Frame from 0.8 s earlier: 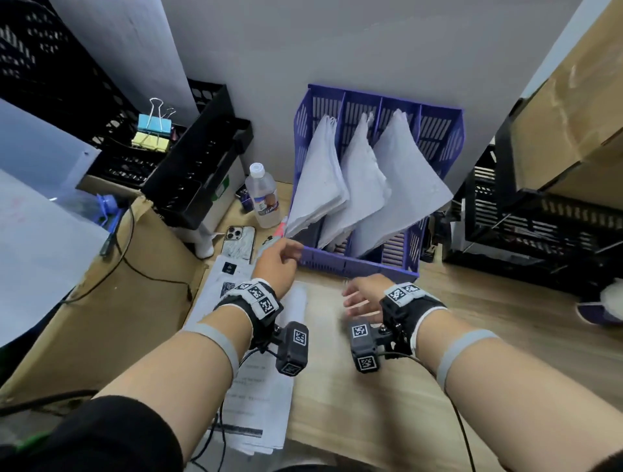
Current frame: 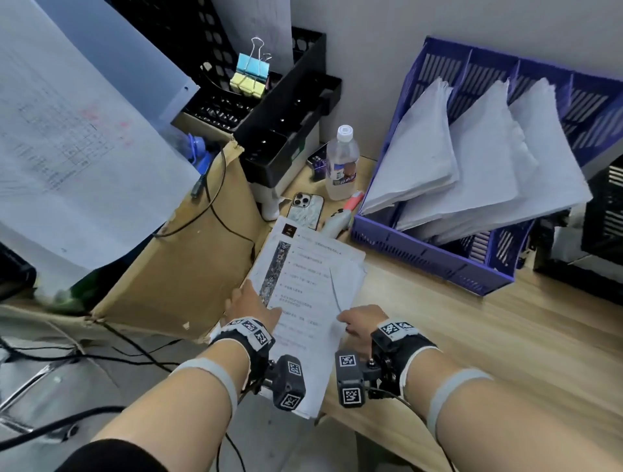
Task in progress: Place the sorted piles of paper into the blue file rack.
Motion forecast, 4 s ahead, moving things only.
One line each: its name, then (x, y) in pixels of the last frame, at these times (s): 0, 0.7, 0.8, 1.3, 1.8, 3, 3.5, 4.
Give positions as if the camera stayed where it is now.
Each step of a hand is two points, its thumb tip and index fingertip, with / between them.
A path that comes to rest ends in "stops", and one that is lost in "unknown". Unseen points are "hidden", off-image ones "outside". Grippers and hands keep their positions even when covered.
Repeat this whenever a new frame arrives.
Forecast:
stack of printed papers with black stripe: (300, 307) (340, 323) (347, 306) (476, 261) (507, 258) outside outside (596, 176)
pile of white papers: (540, 165) (540, 165) (540, 165) (540, 165) (540, 165) (517, 152) (510, 148) (511, 144)
left hand: (278, 307)/(246, 283) (311, 319)/(286, 303) (318, 308)/(287, 291) (412, 235)/(402, 233) (457, 264)/(449, 265) (501, 236)/(499, 184) (484, 231)/(481, 187) (481, 227)/(482, 186)
right hand: (339, 318)/(342, 321) (375, 316)/(368, 303) (385, 303)/(379, 280) (500, 264)/(492, 240) (487, 299)/(514, 288) (563, 283)/(558, 297) (541, 210)/(541, 229) (575, 211)/(566, 227)

